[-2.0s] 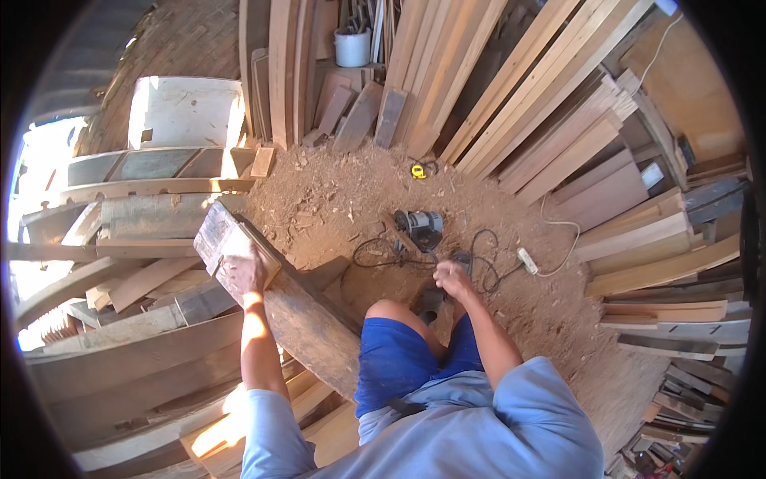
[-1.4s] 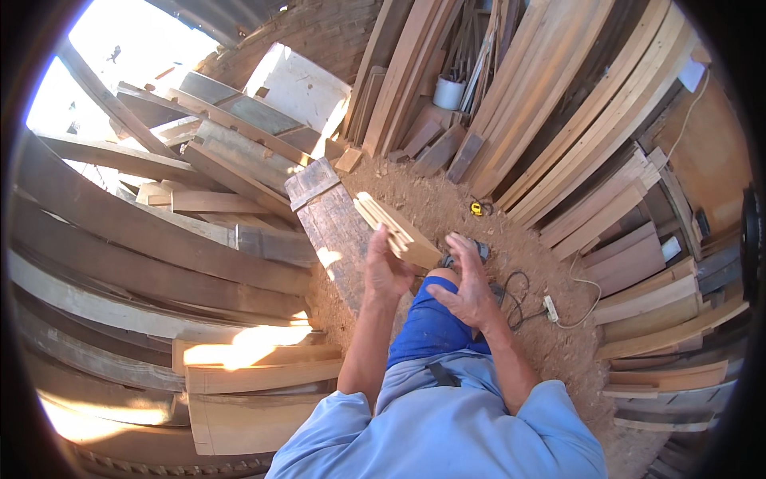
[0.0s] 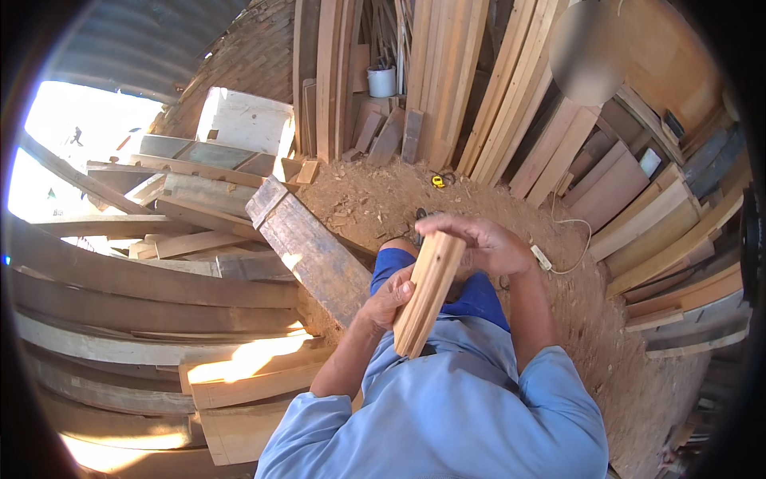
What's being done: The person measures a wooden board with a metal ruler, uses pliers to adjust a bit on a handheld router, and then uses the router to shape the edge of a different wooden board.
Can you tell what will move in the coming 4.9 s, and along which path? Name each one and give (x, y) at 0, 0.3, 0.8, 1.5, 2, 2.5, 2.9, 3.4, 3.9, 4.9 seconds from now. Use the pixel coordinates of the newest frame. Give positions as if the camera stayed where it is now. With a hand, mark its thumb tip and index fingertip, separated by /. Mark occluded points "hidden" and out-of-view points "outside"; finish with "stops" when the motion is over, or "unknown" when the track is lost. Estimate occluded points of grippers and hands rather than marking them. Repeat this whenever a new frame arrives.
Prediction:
grooved wooden block: (427, 293) (423, 254) (447, 267) (448, 258) (372, 268) (371, 278) (376, 281) (378, 281) (380, 337) (370, 340)
metal try square ruler: hidden hidden (528, 410) (553, 376) (492, 252) (471, 261) (474, 262) (475, 260) (435, 291) (399, 282)
left hand: (406, 285)/(437, 268) (409, 253)/(430, 249) (433, 252)/(454, 262) (444, 251)/(459, 259) (359, 268)/(367, 248) (358, 279)/(363, 261) (364, 281)/(365, 261) (363, 280)/(365, 261) (363, 340)/(380, 325) (353, 340)/(378, 331)
right hand: (450, 260)/(428, 230) (512, 245)/(509, 230) (573, 405)/(576, 404) (556, 378)/(558, 380) (504, 258)/(502, 240) (476, 262)/(482, 258) (478, 265)/(483, 254) (480, 261)/(489, 256) (434, 295)/(440, 286) (399, 289)/(404, 278)

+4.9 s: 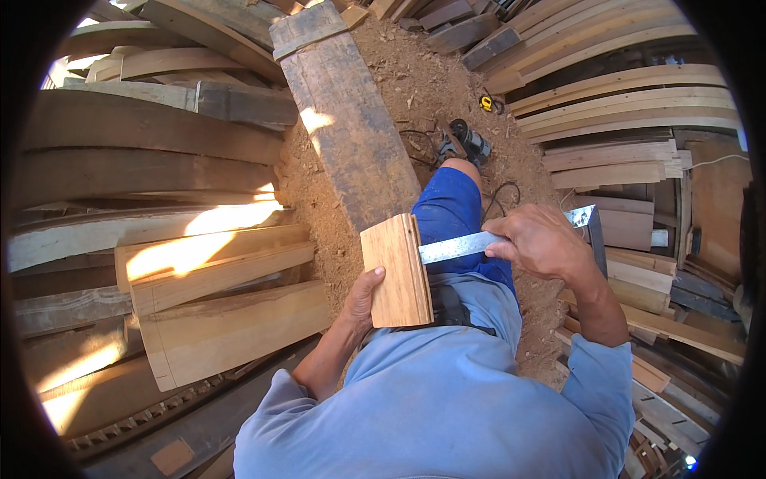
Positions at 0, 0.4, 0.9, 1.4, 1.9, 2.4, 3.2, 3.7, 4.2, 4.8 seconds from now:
grooved wooden block: (396, 272) (398, 271) (397, 271) (397, 271) (398, 269) (398, 268) (400, 266) (401, 265) (413, 251) (437, 239)
metal try square ruler: (491, 241) (491, 240) (492, 241) (492, 242) (494, 241) (494, 241) (499, 243) (502, 244) (458, 273) (506, 229)
right hand: (492, 254)/(494, 236) (490, 254)/(493, 236) (490, 255)/(493, 238) (491, 255)/(494, 238) (494, 255)/(497, 238) (494, 255)/(497, 238) (501, 257)/(505, 241) (505, 257)/(508, 238) (457, 274)/(438, 237) (496, 248)/(511, 199)

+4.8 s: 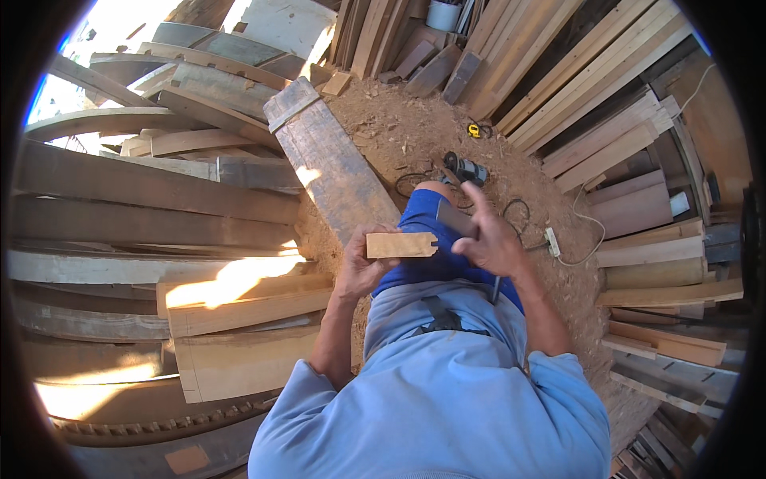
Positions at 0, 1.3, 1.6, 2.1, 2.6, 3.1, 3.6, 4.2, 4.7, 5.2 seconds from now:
grooved wooden block: (401, 244) (391, 260) (393, 260) (387, 277) (389, 300) (387, 300) (387, 303) (386, 302) (390, 267) (426, 250)
metal try square ruler: (463, 223) (487, 262) (487, 263) (488, 250) (476, 262) (466, 265) (464, 266) (466, 265) (449, 283) (460, 247)
left hand: (401, 262)/(389, 235) (389, 278)/(379, 249) (391, 277)/(381, 248) (357, 238)/(383, 235) (364, 263)/(390, 264) (361, 264)/(384, 263) (360, 267)/(381, 266) (360, 266)/(379, 266) (366, 242)/(387, 240) (401, 276)/(398, 236)
right hand: (454, 240)/(466, 196) (489, 271)/(490, 255) (489, 272)/(490, 257) (488, 262)/(485, 229) (479, 272)/(467, 244) (468, 273)/(460, 250) (466, 273)/(460, 251) (466, 272)/(460, 251) (448, 287)/(423, 238) (439, 272)/(431, 235)

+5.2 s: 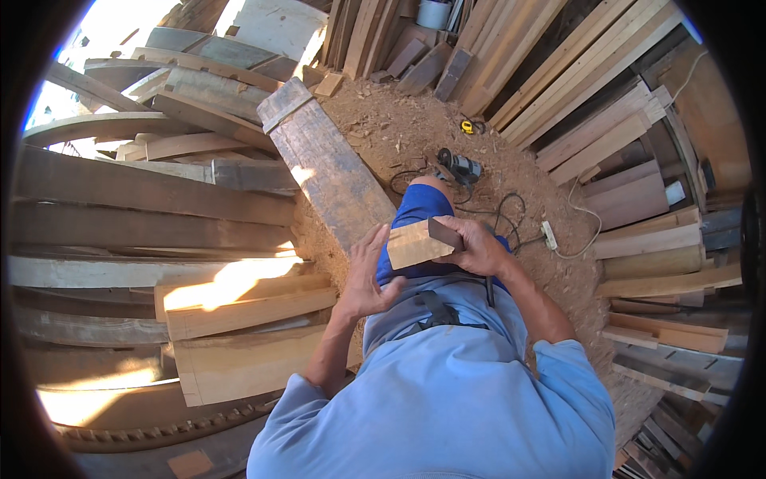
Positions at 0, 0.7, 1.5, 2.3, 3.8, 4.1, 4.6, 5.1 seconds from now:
grooved wooden block: (419, 243) (402, 245) (399, 247) (399, 245) (373, 217) (368, 221) (371, 217) (393, 217)
metal try square ruler: (452, 238) (497, 229) (485, 241) (485, 239) (513, 283) (522, 276) (540, 211) (533, 183)
left hand: (396, 271)/(390, 231) (409, 267)/(403, 235) (405, 268)/(398, 237) (405, 264)/(398, 233) (348, 194)/(376, 193) (356, 196)/(384, 200) (362, 194)/(382, 189) (395, 202)/(396, 194)
right hand: (433, 264)/(423, 228) (505, 232)/(513, 233) (489, 243)/(501, 240) (489, 240)/(504, 240) (517, 269)/(514, 277) (531, 273)/(528, 277) (559, 222)/(552, 223) (479, 235)/(457, 232)

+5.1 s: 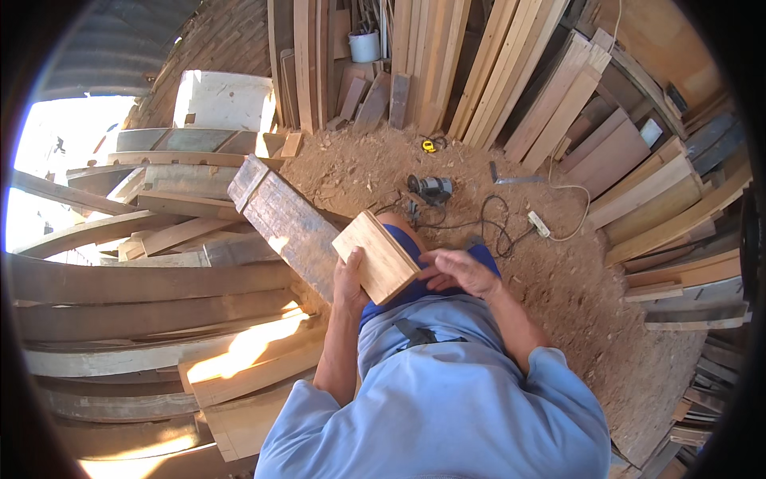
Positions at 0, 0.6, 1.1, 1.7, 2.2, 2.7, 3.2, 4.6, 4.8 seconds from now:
grooved wooden block: (376, 256) (455, 214) (429, 172) (385, 143) stops
handheld router with wooden fence: (430, 190) (430, 190) (430, 190) (425, 192) (417, 182) (404, 145) (383, 188) (270, 188) (255, 196)
left hand: (358, 248)/(360, 240) (348, 225)/(324, 217) (323, 226)/(291, 216) (318, 232)/(289, 219) (321, 233)/(290, 221) (326, 223)/(291, 219) (351, 198)/(345, 186) (287, 229)/(305, 217) (266, 231)/(287, 220)
right hand: (438, 259)/(423, 259) (463, 209)/(464, 217) (429, 151)/(436, 155) (427, 213)/(436, 208) (429, 187)/(435, 184) (413, 156)/(423, 166) (407, 177)/(408, 188) (299, 178)/(298, 191) (284, 200)/(285, 212)

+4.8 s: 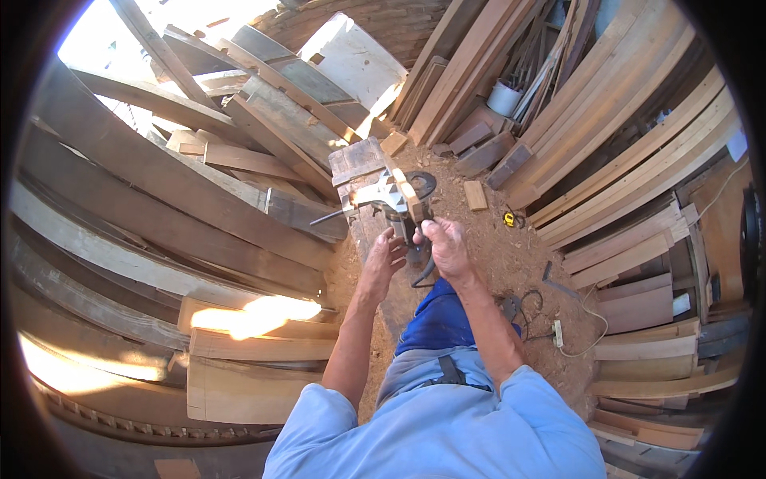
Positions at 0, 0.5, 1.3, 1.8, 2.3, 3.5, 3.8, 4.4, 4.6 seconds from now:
handheld router with wooden fence: (399, 201) (385, 226) (375, 239) (381, 245) (372, 244) (368, 230) (369, 229) (369, 241) (373, 239)
red-handled pliers: hidden hidden hidden hidden hidden outside (511, 469) (546, 386) (533, 314)
left hand: (379, 235)/(392, 230) (383, 259)/(366, 245) (324, 227)/(300, 215) (347, 212)/(348, 220) (338, 207)/(338, 210) (341, 195)/(338, 191) (345, 197)/(342, 194) (353, 209)/(345, 206) (353, 210)/(345, 209)
right hand: (425, 224)/(415, 233) (374, 289)/(385, 285) (426, 266)/(433, 265) (426, 216)/(418, 228) (512, 284)/(504, 285) outside outside (539, 397)/(543, 391) (528, 338)/(527, 322)

